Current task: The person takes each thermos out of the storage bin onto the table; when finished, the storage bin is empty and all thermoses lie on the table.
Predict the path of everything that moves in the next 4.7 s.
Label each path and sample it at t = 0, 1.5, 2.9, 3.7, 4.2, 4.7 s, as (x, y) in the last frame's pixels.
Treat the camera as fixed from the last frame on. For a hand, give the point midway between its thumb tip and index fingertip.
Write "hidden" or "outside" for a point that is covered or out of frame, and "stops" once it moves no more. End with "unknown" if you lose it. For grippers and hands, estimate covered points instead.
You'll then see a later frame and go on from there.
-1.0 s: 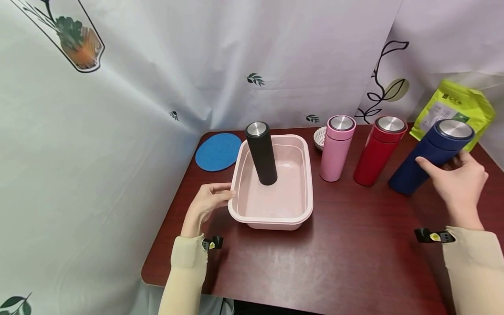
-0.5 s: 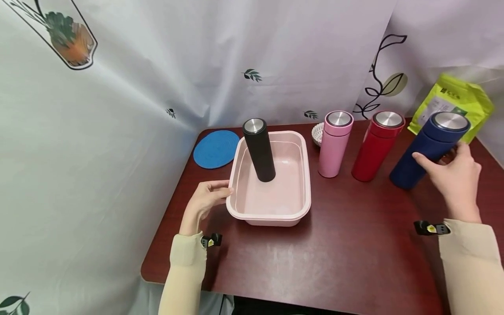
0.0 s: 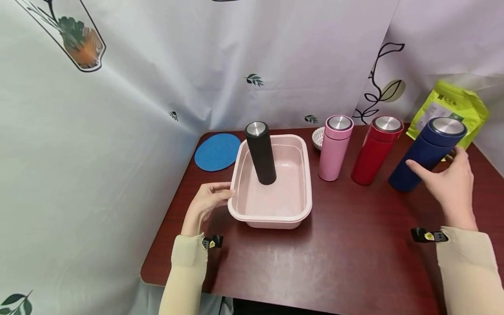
right hand: (434, 151) (433, 161) (369, 162) (339, 161) (322, 157) (302, 156)

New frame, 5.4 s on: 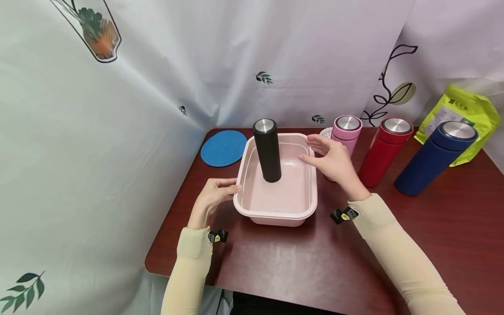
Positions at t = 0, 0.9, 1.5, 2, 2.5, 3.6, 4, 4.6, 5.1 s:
black thermos: (269, 151) (269, 151) (269, 151) (267, 151) (268, 151) (282, 149) (291, 148) (310, 146) (325, 151)
right hand: (302, 147) (282, 149) (272, 145) (269, 145) (268, 145) (280, 144) (290, 146) (310, 147) (327, 153)

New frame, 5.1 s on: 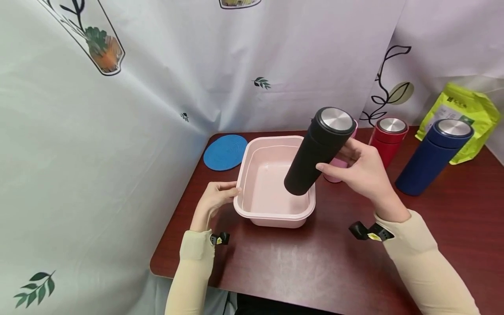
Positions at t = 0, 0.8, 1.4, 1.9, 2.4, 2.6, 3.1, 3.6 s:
black thermos: (318, 151) (344, 151) (359, 155) (368, 161) (373, 168) (377, 170) (392, 174) (405, 181)
right hand: (319, 153) (349, 154) (364, 158) (373, 164) (378, 171) (382, 171) (396, 173) (412, 180)

